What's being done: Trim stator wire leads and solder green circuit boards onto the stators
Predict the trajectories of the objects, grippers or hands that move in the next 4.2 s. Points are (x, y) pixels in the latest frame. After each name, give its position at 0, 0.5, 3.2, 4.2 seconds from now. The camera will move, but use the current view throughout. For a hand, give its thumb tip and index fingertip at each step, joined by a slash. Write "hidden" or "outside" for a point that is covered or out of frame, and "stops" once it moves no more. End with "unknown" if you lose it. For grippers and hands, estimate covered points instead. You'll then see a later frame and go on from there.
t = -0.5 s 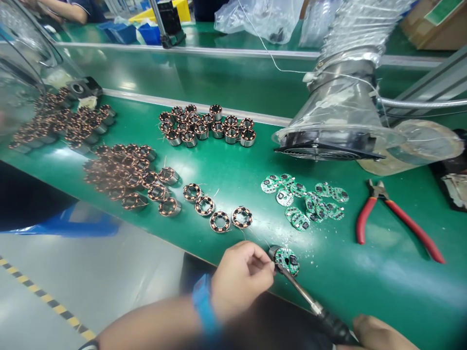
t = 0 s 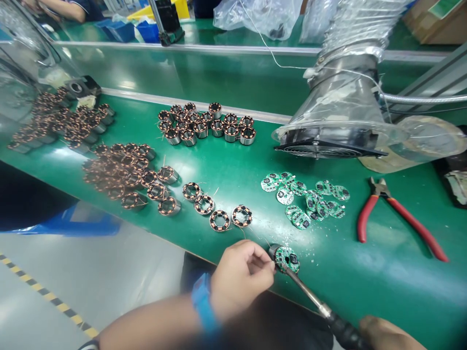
soldering iron: hidden (333, 273) (337, 275) (334, 259)
copper-wound stator: (277, 257) (278, 257) (278, 258) (288, 261)
left hand: (272, 267)/(270, 268) (275, 263)/(272, 261) (274, 259)/(273, 264) (279, 270)/(288, 259)

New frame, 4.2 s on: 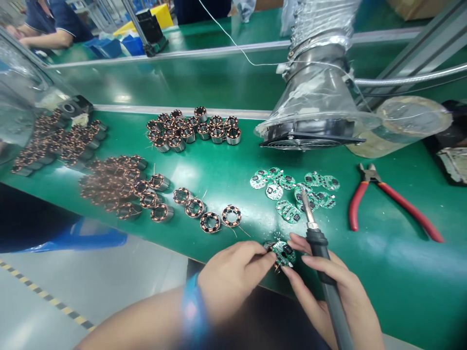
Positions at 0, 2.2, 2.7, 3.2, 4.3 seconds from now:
soldering iron: (320, 251) hidden hidden hidden (329, 259)
round green circuit board: (283, 254) (285, 256) (284, 257) (283, 256) (292, 260)
left hand: (266, 266)/(276, 255) (271, 264)/(277, 266) (269, 263)/(276, 264) (270, 264)/(277, 265) (278, 260)/(286, 267)

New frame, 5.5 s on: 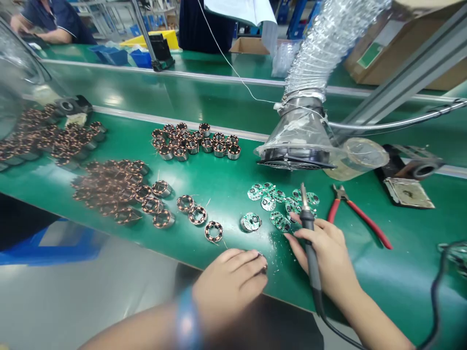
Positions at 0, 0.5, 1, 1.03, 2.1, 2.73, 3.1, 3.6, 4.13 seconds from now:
soldering iron: (309, 228) (311, 236) (281, 249) (280, 249) hidden hidden hidden (290, 253) (288, 258)
round green circuit board: (285, 225) (286, 240) (265, 262) (264, 262) (263, 259) (263, 260) (263, 260) (267, 263) (269, 266)
left hand: (257, 283)/(267, 278) (249, 278)/(251, 269) (253, 260)/(259, 254) (252, 261)/(260, 253) (247, 262)/(254, 262) (246, 262)/(254, 261) (246, 262)/(254, 261) (260, 295)/(253, 283) (259, 262)/(264, 256)
right hand: (289, 235)/(294, 237) (288, 249)/(292, 251) (273, 271)/(270, 266) (272, 271)/(270, 266) unknown

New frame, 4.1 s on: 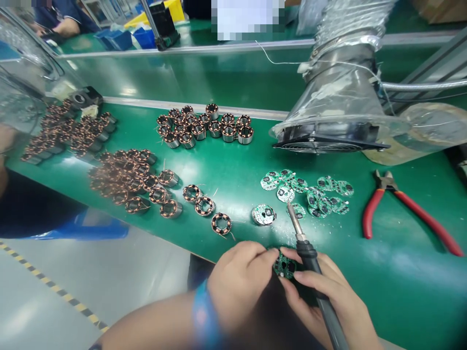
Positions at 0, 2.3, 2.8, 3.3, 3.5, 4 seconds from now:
soldering iron: (309, 259) (330, 288) (328, 277) (326, 266) (308, 256) (321, 257)
left hand: (272, 261)/(279, 253) (268, 258)/(267, 264) (269, 259)/(267, 265) (268, 257)/(268, 263) (269, 255)/(270, 262) (262, 274)/(267, 281)
right hand: (293, 276)/(292, 275) (344, 321)/(335, 307) unknown

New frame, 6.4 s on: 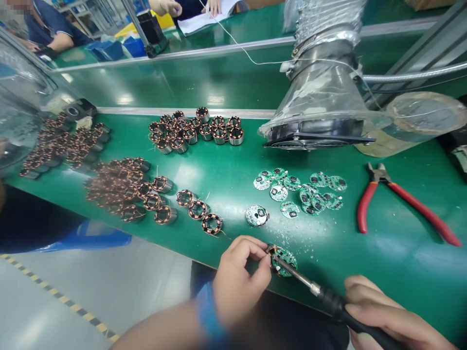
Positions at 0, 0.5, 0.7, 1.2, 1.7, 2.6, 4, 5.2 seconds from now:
soldering iron: hidden hidden (315, 262) (335, 264) (323, 263) (310, 229) (292, 256) hidden
copper-wound stator: (276, 260) (277, 260) (277, 260) (285, 261) (284, 261) hidden (228, 198) (228, 198)
round green circuit board: (285, 262) (285, 263) (284, 262) (299, 269) (292, 263) hidden (229, 193) (229, 193)
copper-wound stator: (212, 225) (212, 225) (212, 225) (212, 225) (212, 225) hidden (256, 260) (255, 258)
round green circuit board: (290, 209) (290, 209) (290, 209) (290, 209) (290, 209) (291, 215) (263, 255) (263, 256)
left hand: (264, 259)/(268, 264) (264, 257)/(267, 264) (264, 260)/(268, 267) (279, 272)/(286, 246) (273, 273)/(283, 252) (245, 210)/(243, 196) (244, 259)/(259, 248) (250, 264)/(247, 261)

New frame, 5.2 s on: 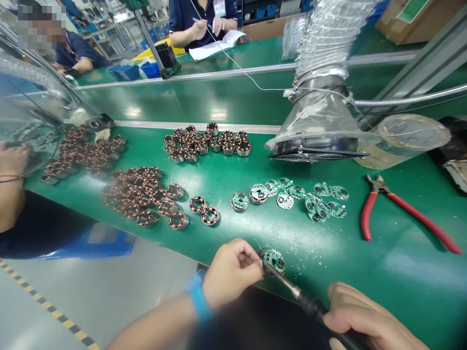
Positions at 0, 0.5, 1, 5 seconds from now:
left hand: (262, 268)/(259, 266) (262, 268)/(258, 266) (263, 267)/(258, 266) (272, 259)/(264, 261)

